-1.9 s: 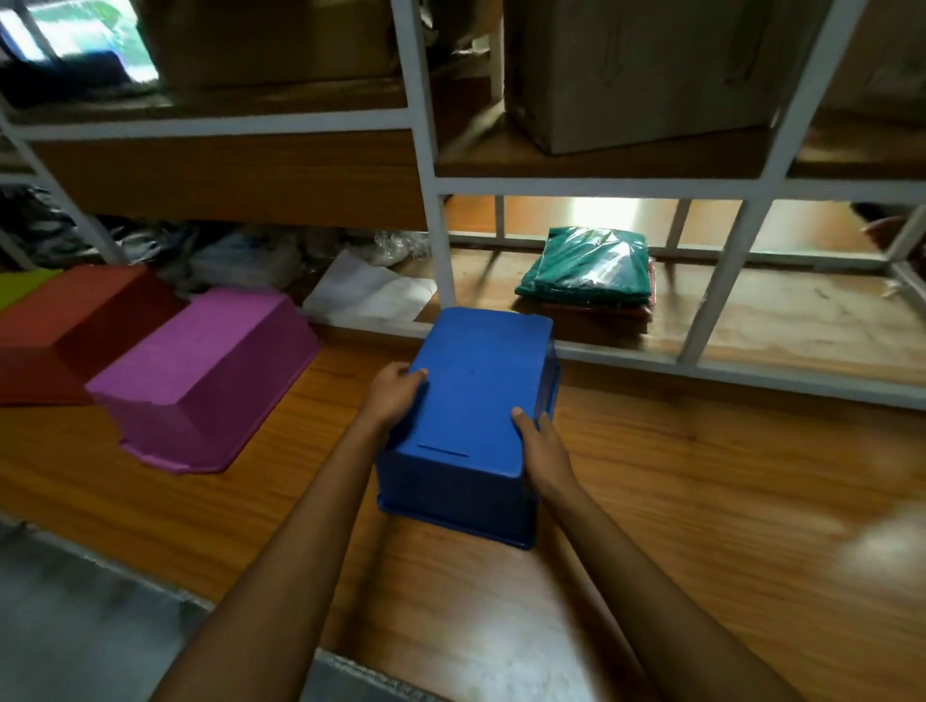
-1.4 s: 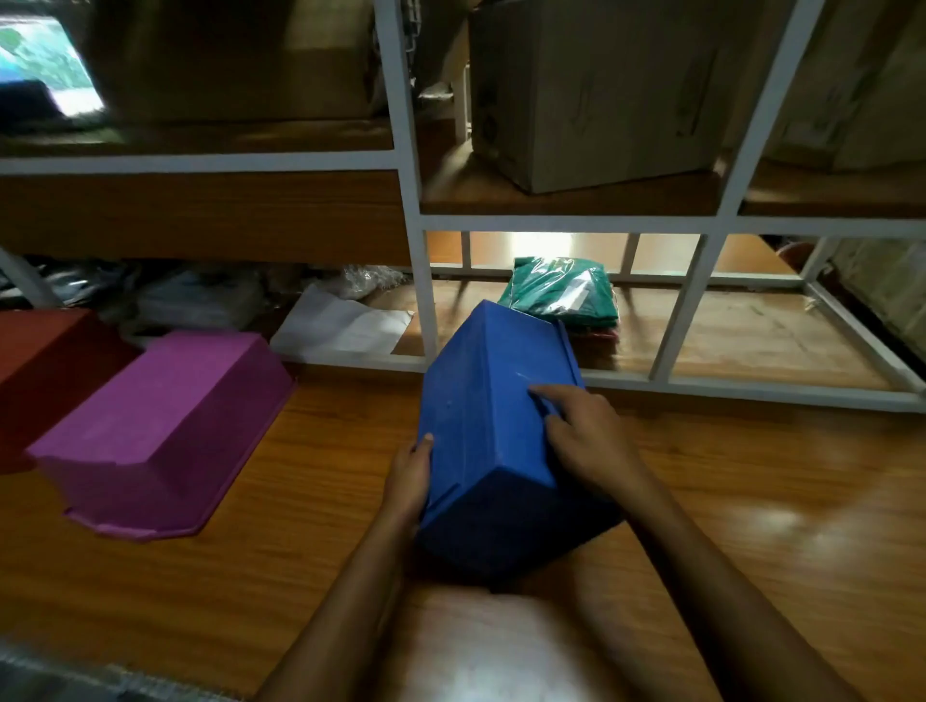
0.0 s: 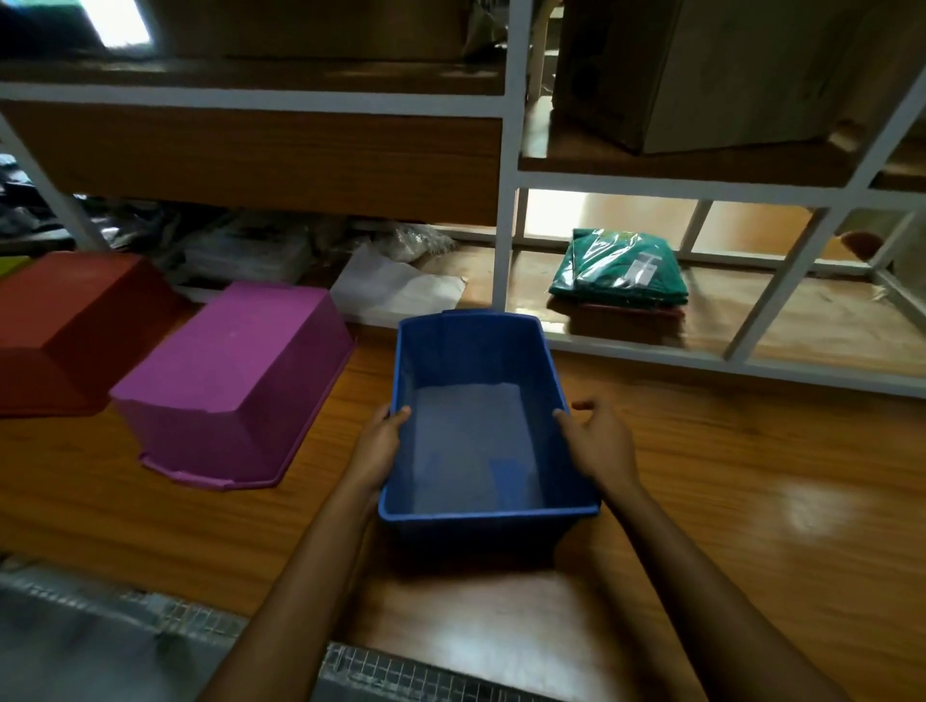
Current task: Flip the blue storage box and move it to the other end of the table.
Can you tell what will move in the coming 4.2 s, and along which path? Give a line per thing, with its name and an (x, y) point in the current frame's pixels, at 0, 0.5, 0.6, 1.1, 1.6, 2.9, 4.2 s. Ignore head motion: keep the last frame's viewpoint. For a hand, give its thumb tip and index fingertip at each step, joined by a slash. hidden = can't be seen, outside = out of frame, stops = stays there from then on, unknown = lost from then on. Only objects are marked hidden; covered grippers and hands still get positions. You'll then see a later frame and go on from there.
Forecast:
blue plastic storage box: (480, 431) (475, 435) (489, 447) outside hidden outside outside
left hand: (407, 408)/(418, 413) (394, 437)/(419, 442) (400, 438)/(430, 442) (657, 675)/(711, 661) outside outside outside
right hand: (558, 410)/(573, 400) (553, 453)/(549, 450) (563, 469)/(566, 461) outside unknown

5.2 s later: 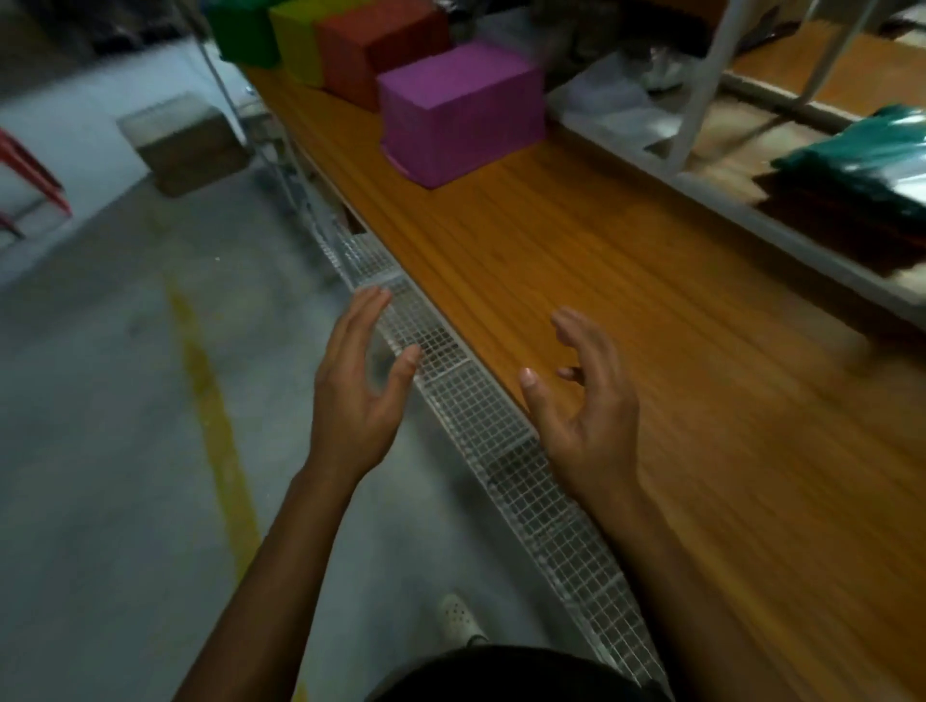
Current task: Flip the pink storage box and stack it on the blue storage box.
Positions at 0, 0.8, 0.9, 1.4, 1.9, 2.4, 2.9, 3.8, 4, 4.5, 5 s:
pink plastic storage box: (463, 111) (463, 111) (463, 111) (463, 111) (451, 117) (464, 106) (449, 86) (428, 72) (440, 80) (430, 75) (414, 96)
left hand: (411, 340)/(386, 292) (274, 111)/(270, 88) (286, 81)/(285, 59) (361, 11)/(375, 10) (443, 51)/(451, 47) (450, 59)/(461, 77) (443, 10)/(456, 16) outside/(422, 4) (409, 4)/(417, 20) (394, 17)/(399, 20) (357, 63)/(382, 66)
right hand: (530, 366)/(552, 309) (359, 124)/(380, 101) (366, 97)/(387, 76) (415, 45)/(442, 31) (465, 60)/(512, 86) (473, 23)/(484, 44) (454, 20)/(493, 23) (442, 71)/(463, 63) (444, 116)/(471, 91) (435, 86)/(449, 102) (381, 122)/(417, 111)

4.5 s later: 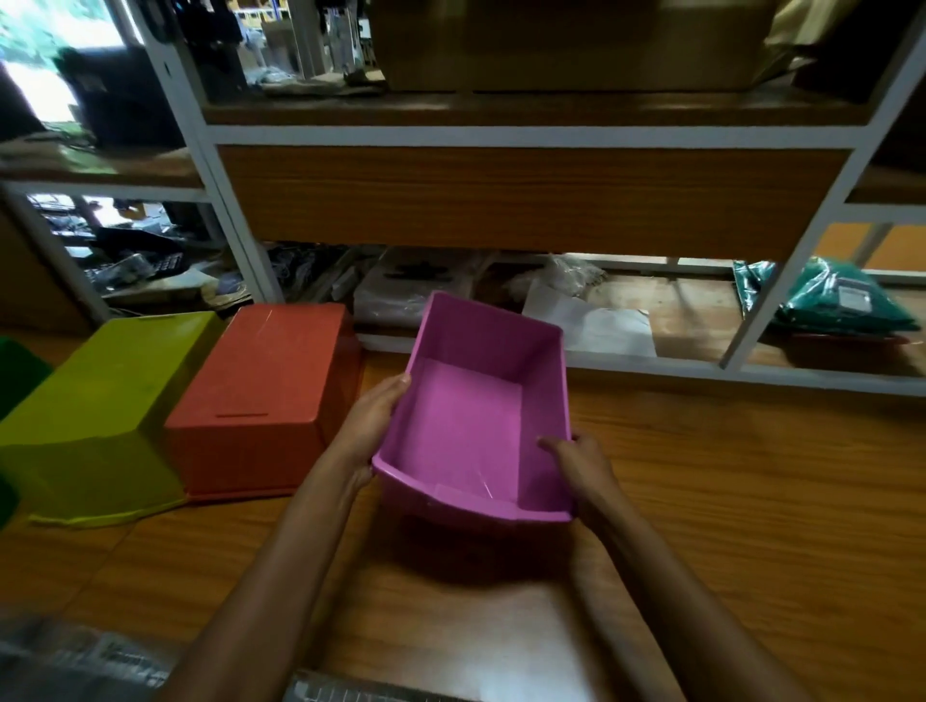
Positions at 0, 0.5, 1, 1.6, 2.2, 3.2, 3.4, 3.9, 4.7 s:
pink plastic storage box: (477, 417) (671, 520) outside outside outside outside outside outside outside
left hand: (410, 380)/(427, 381) (556, 528)/(566, 493) outside outside outside outside outside outside outside
right hand: (532, 436)/(541, 439) (770, 628)/(815, 565) outside unknown

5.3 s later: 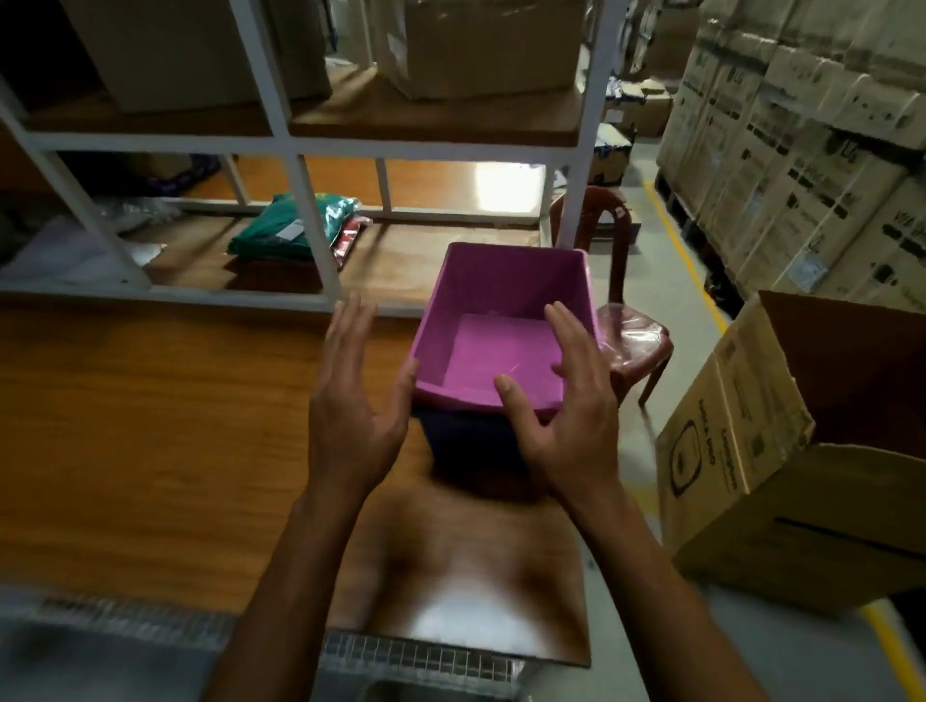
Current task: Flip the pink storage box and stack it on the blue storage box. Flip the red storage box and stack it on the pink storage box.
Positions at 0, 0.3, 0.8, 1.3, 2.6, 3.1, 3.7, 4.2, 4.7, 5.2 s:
left hand: (414, 360)/(371, 298) (264, 463)/(216, 414) outside outside outside outside outside outside outside outside
right hand: (501, 370)/(551, 304) (370, 464)/(405, 390) (12, 575)/(57, 484) outside outside outside outside outside outside outside

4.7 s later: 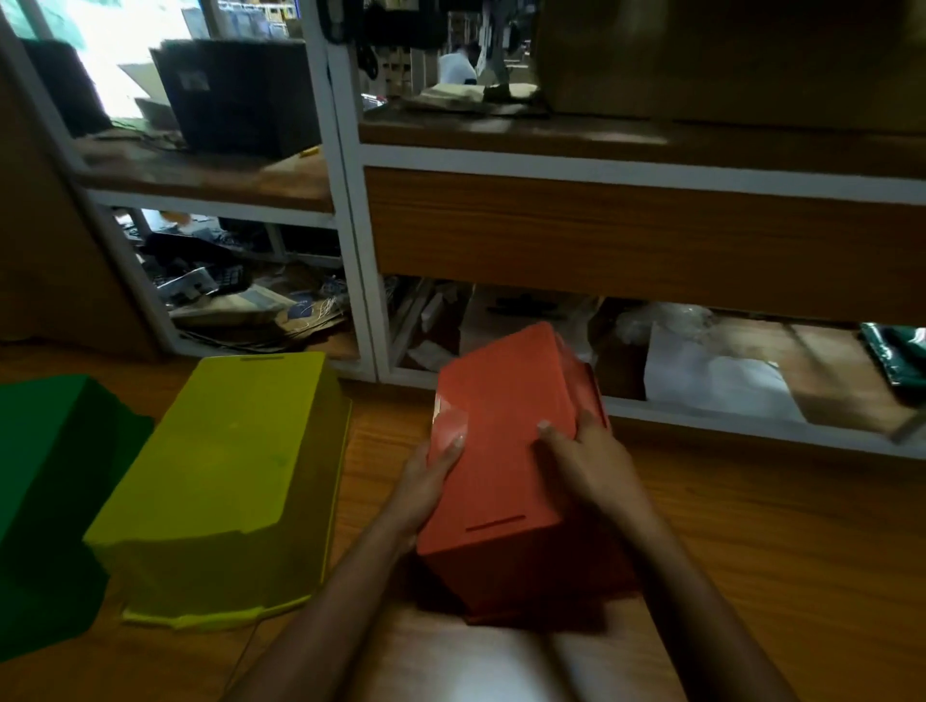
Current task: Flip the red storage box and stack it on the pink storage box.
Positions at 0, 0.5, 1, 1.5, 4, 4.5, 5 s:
red plastic storage box: (518, 470) (521, 467) (505, 474) (466, 459) hidden hidden hidden
left hand: (464, 438)/(472, 438) (472, 365)/(473, 365) (480, 422)/(481, 392) (426, 413)/(418, 400) unknown
right hand: (539, 418)/(556, 418) (535, 414)/(567, 372) (553, 409)/(528, 378) (505, 500)/(547, 419) unknown

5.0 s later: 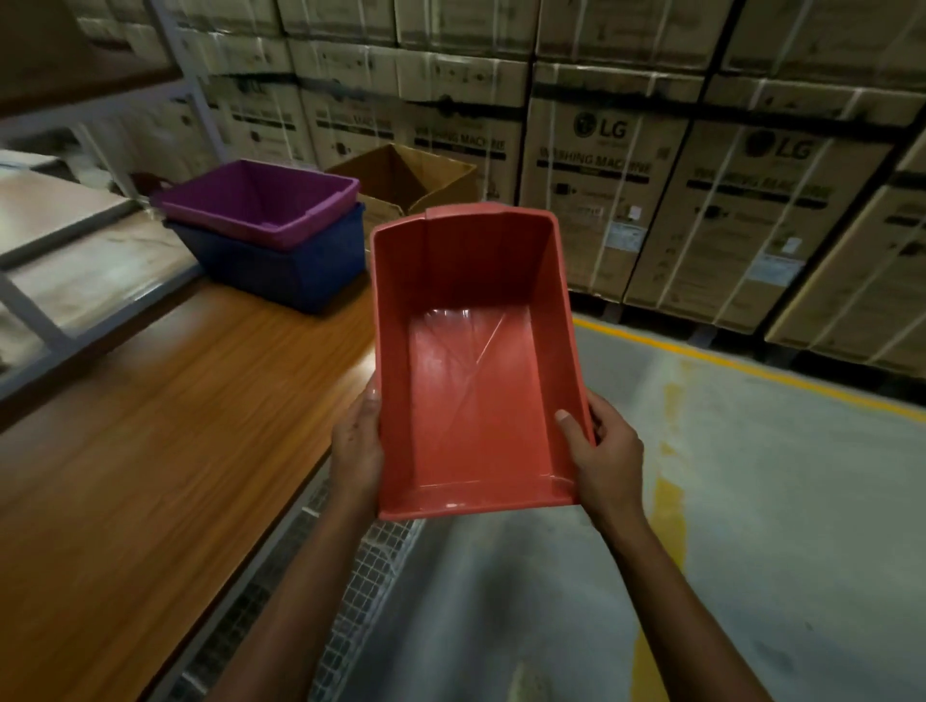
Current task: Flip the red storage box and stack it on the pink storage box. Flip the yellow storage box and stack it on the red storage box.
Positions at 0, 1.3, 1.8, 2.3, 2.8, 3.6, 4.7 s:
red plastic storage box: (476, 365) (276, 75) (277, 154) (282, 169) (285, 169) (285, 169) hidden
left hand: (371, 384)/(401, 396) (219, 78)/(212, 68) (223, 149)/(227, 167) (251, 165)/(218, 170) (272, 122)/(219, 90) (290, 250)/(233, 253) outside
right hand: (563, 411)/(568, 385) (322, 71)/(320, 76) (294, 126)/(295, 130) (295, 158)/(279, 138) (321, 112)/(303, 93) (328, 210)/(293, 188) outside

